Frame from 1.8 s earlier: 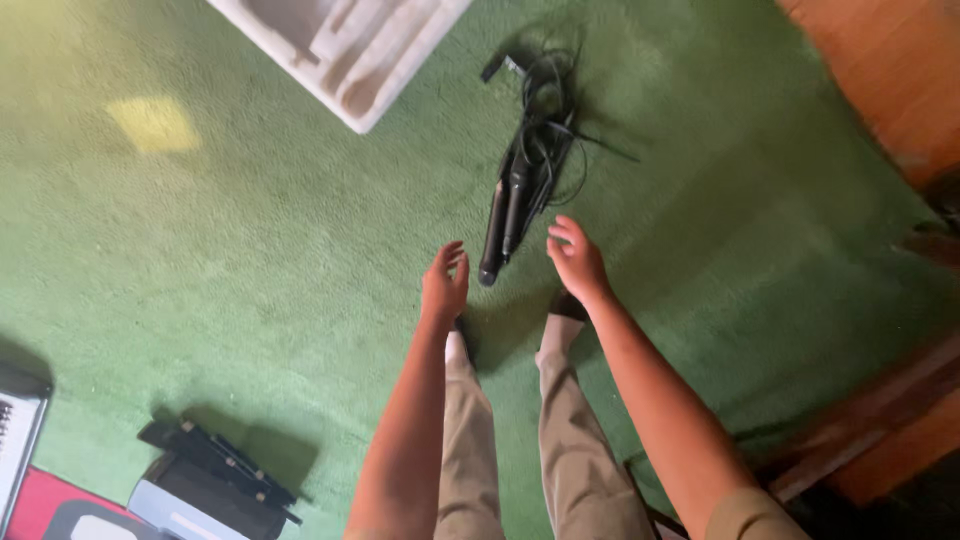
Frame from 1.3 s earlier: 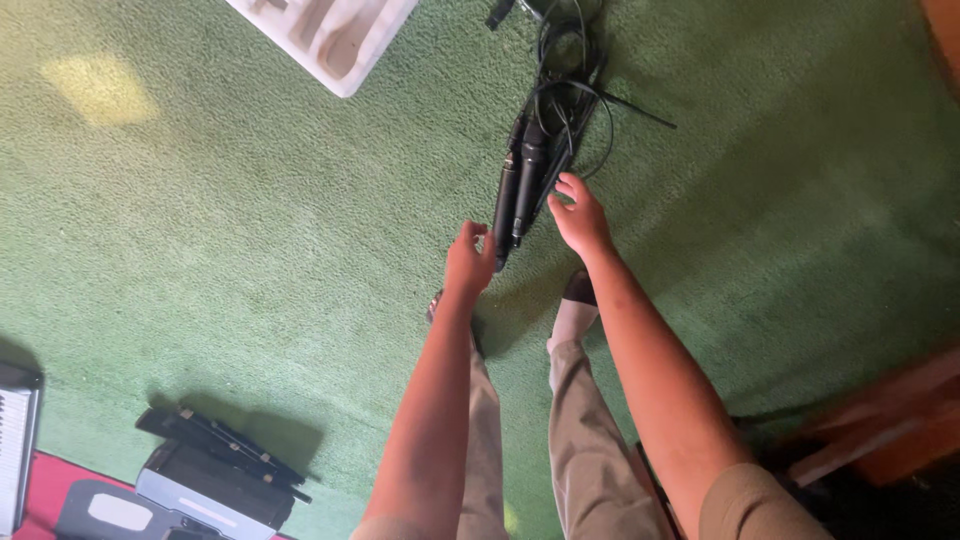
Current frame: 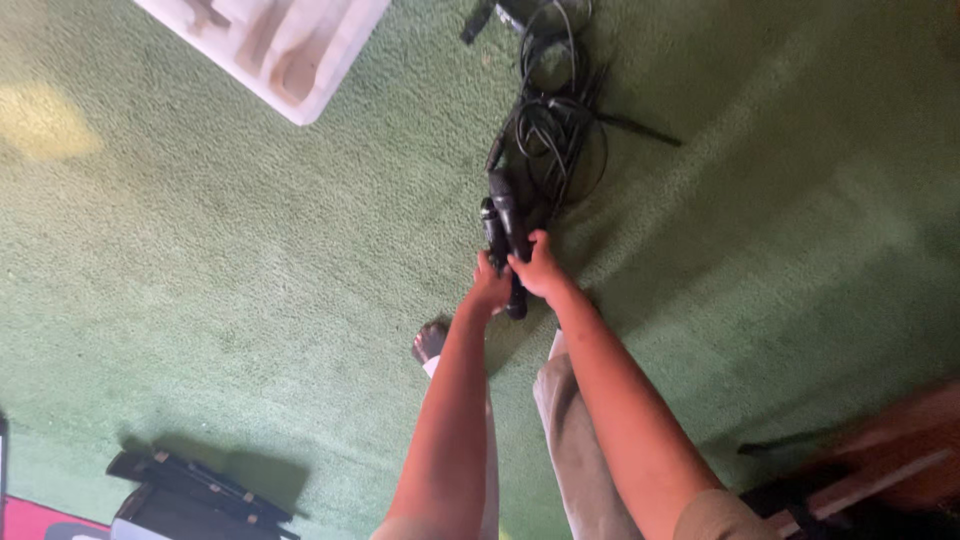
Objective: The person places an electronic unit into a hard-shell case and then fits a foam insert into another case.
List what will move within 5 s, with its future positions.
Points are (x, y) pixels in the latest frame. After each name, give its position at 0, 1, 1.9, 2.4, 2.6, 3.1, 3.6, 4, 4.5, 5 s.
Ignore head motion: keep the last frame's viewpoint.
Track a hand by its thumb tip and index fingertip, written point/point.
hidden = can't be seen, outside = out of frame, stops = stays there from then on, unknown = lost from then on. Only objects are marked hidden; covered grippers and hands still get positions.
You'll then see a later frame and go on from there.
black wireless microphone with silver band: (498, 252) (491, 338) hidden hidden hidden hidden hidden hidden hidden hidden
all-black wireless microphone: (513, 228) (546, 309) hidden hidden hidden hidden hidden hidden hidden hidden
left hand: (509, 266)/(486, 246) (502, 341)/(491, 327) unknown
right hand: (494, 240)/(523, 208) (538, 342)/(543, 309) unknown

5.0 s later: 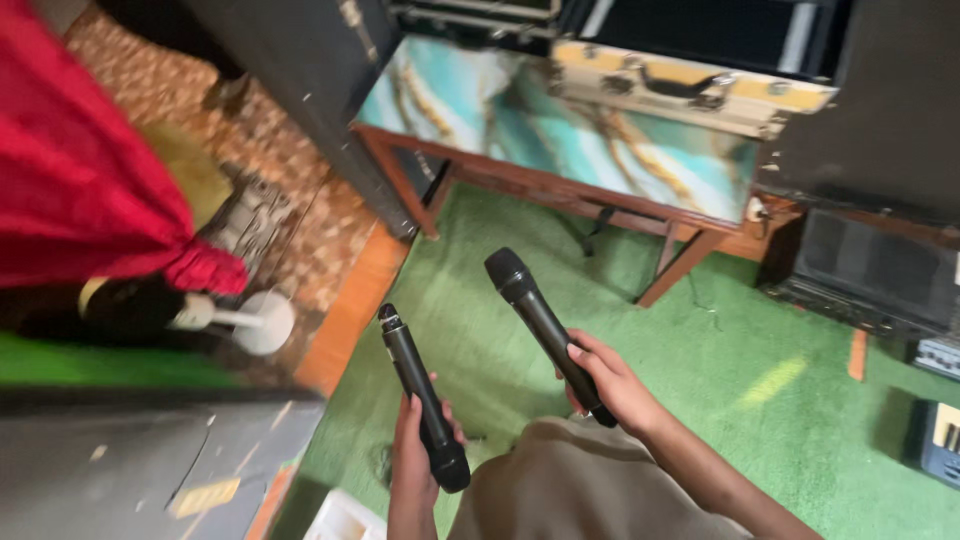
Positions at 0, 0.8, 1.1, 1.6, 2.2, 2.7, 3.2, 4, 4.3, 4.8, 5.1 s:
black wireless microphone with silver band: (423, 397) (577, 257) (591, 216) (578, 114) (591, 46) (629, 16) outside outside outside outside outside
all-black wireless microphone: (550, 334) (741, 255) (749, 227) (709, 143) (695, 93) (739, 45) (776, 21) (769, 26) (766, 23) (734, 28) (676, 11)
left hand: (413, 401)/(432, 380) (571, 258)/(584, 249) (588, 225)/(597, 214) (575, 124)/(587, 119) (591, 60)/(598, 64) (629, 29)/(633, 31) (653, 6)/(660, 10) outside/(662, 3) outside/(661, 2) (659, 9)/(659, 10) (621, 12)/(615, 11)
right hand: (574, 351)/(552, 344) (764, 275)/(731, 267) (769, 251)/(739, 242) (714, 163)/(699, 160) (692, 113)/(683, 114) (740, 65)/(727, 67) (777, 41)/(760, 45) (768, 45)/(754, 49) (766, 42)/(753, 44) (740, 40)/(730, 47) (678, 31)/(671, 31)

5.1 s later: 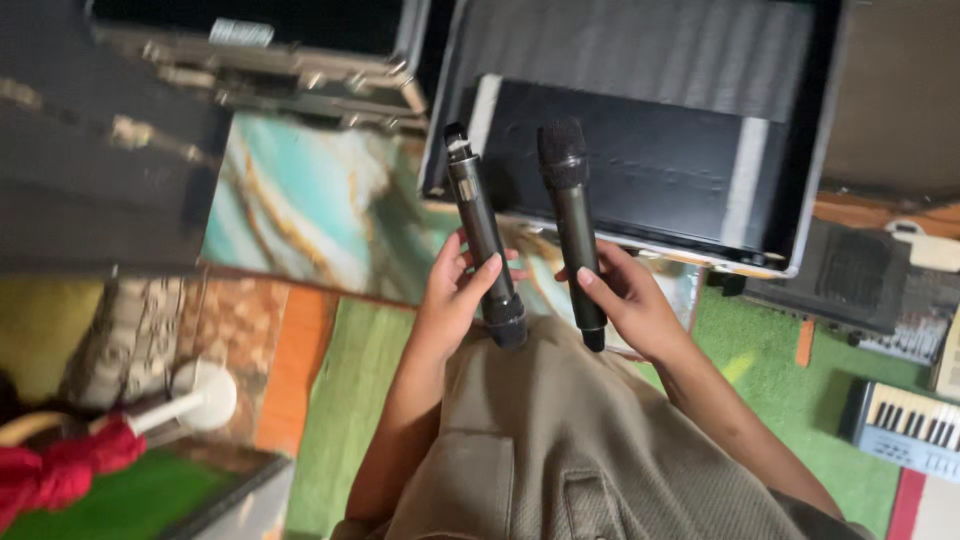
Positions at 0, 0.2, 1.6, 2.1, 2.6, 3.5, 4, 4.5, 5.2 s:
black wireless microphone with silver band: (483, 235) (432, 247) (409, 236) (425, 245) (423, 242) (435, 258) stops
all-black wireless microphone: (576, 233) (518, 235) (430, 231) (442, 235) (444, 230) (459, 256) stops
left hand: (495, 259)/(489, 231) (445, 269)/(437, 243) (411, 239)/(410, 240) (432, 247)/(412, 233) (435, 244)/(395, 224) (485, 212)/(487, 180) (499, 181)/(494, 144) (494, 119)/(468, 89) (497, 111)/(463, 76)
right hand: (580, 275)/(573, 245) (521, 276)/(511, 246) (422, 255)/(436, 235) (434, 258)/(445, 238) (441, 259)/(455, 231) (615, 291)/(627, 263) (698, 272)/(714, 242) (755, 180)/(797, 152) (766, 165)/(803, 130)

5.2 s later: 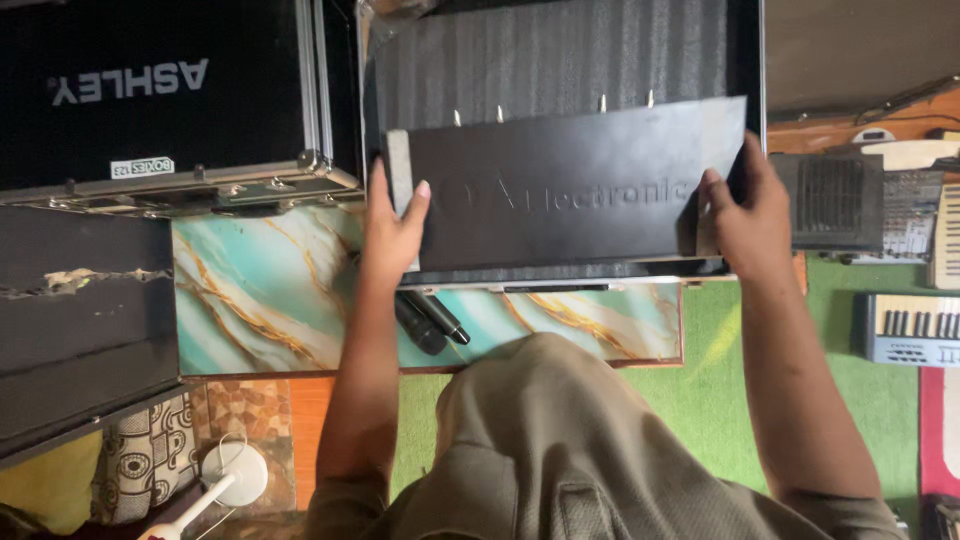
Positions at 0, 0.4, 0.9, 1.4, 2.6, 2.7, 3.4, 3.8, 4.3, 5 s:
black QA Electronic receiver unit: (564, 187) (569, 246) (547, 318) (422, 414) (232, 475) (228, 460) (280, 361) (293, 345) (291, 342) (247, 354)
left hand: (423, 182)/(378, 153) (393, 250)/(349, 203) (378, 350)/(339, 309) (269, 515)/(223, 497) outside outside (163, 366)/(151, 349) (184, 340)/(183, 321) (190, 337)/(179, 321) (164, 343)/(123, 320)
right hand: (707, 174)/(736, 128) (745, 254)/(780, 197) (704, 303)/(721, 250) (524, 367)/(522, 311) (282, 417)/(276, 372) (281, 400)/(277, 356) (353, 360)/(373, 335) (360, 351)/(382, 329) (360, 339)/(379, 318) (338, 339)/(359, 312)

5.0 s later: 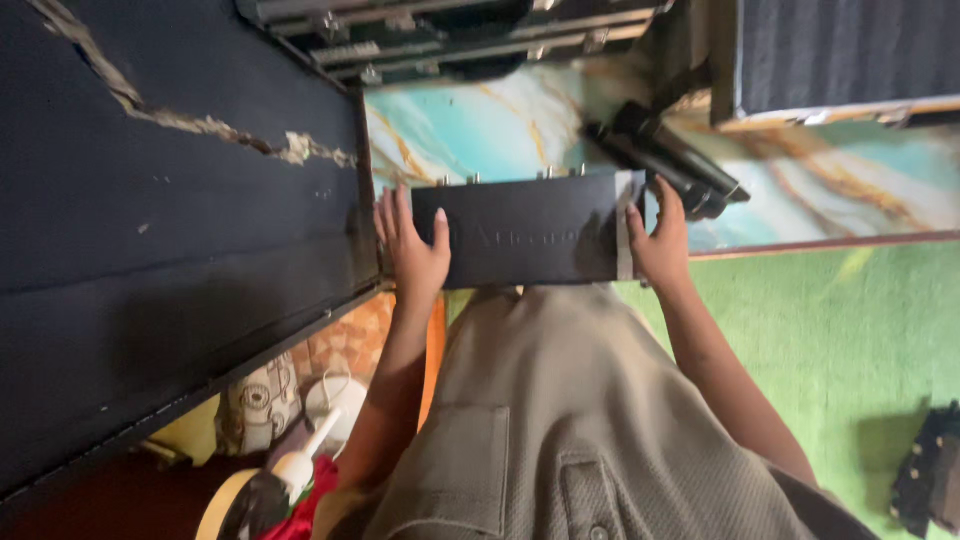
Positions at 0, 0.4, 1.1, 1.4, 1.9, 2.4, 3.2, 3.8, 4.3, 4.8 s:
left hand: (441, 214)/(400, 184) (504, 197)/(467, 129) (538, 185)/(545, 208) (530, 196)/(518, 238) (488, 221)/(502, 189) (626, 206)/(650, 192) outside outside outside outside
right hand: (631, 208)/(660, 174) (723, 165)/(750, 104) (927, 174)/(908, 157) (878, 204)/(856, 248) (762, 299)/(786, 262) (885, 408)/(935, 386) outside outside outside outside

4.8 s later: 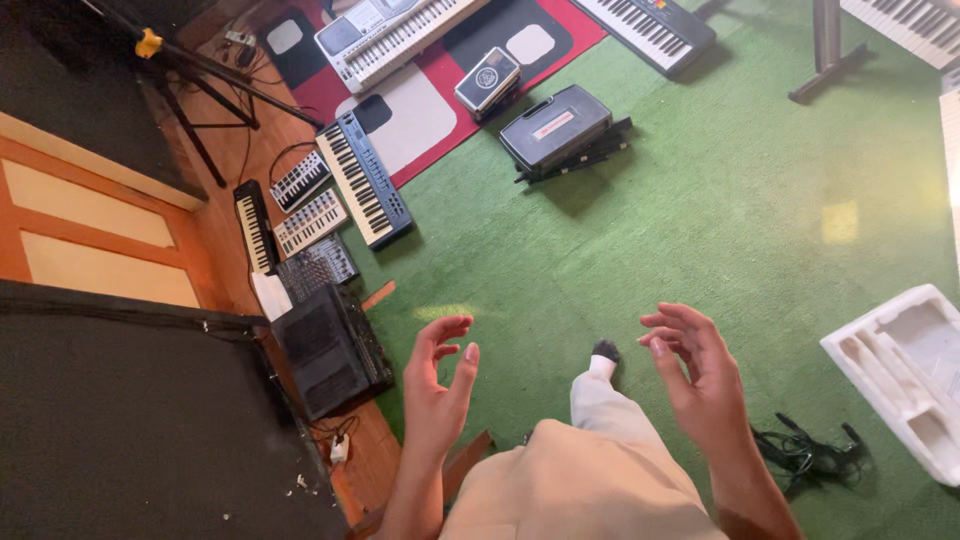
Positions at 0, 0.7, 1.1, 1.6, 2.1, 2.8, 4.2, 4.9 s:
left hand: (472, 349)/(460, 319) (647, 165)/(633, 140) (734, 99)/(733, 73) (829, 25)/(849, 8) (943, 82)/outside outside outside outside
right hand: (656, 345)/(663, 308) (814, 187)/(823, 153) (891, 162)/(916, 132) (941, 159)/outside (951, 266)/outside outside outside outside

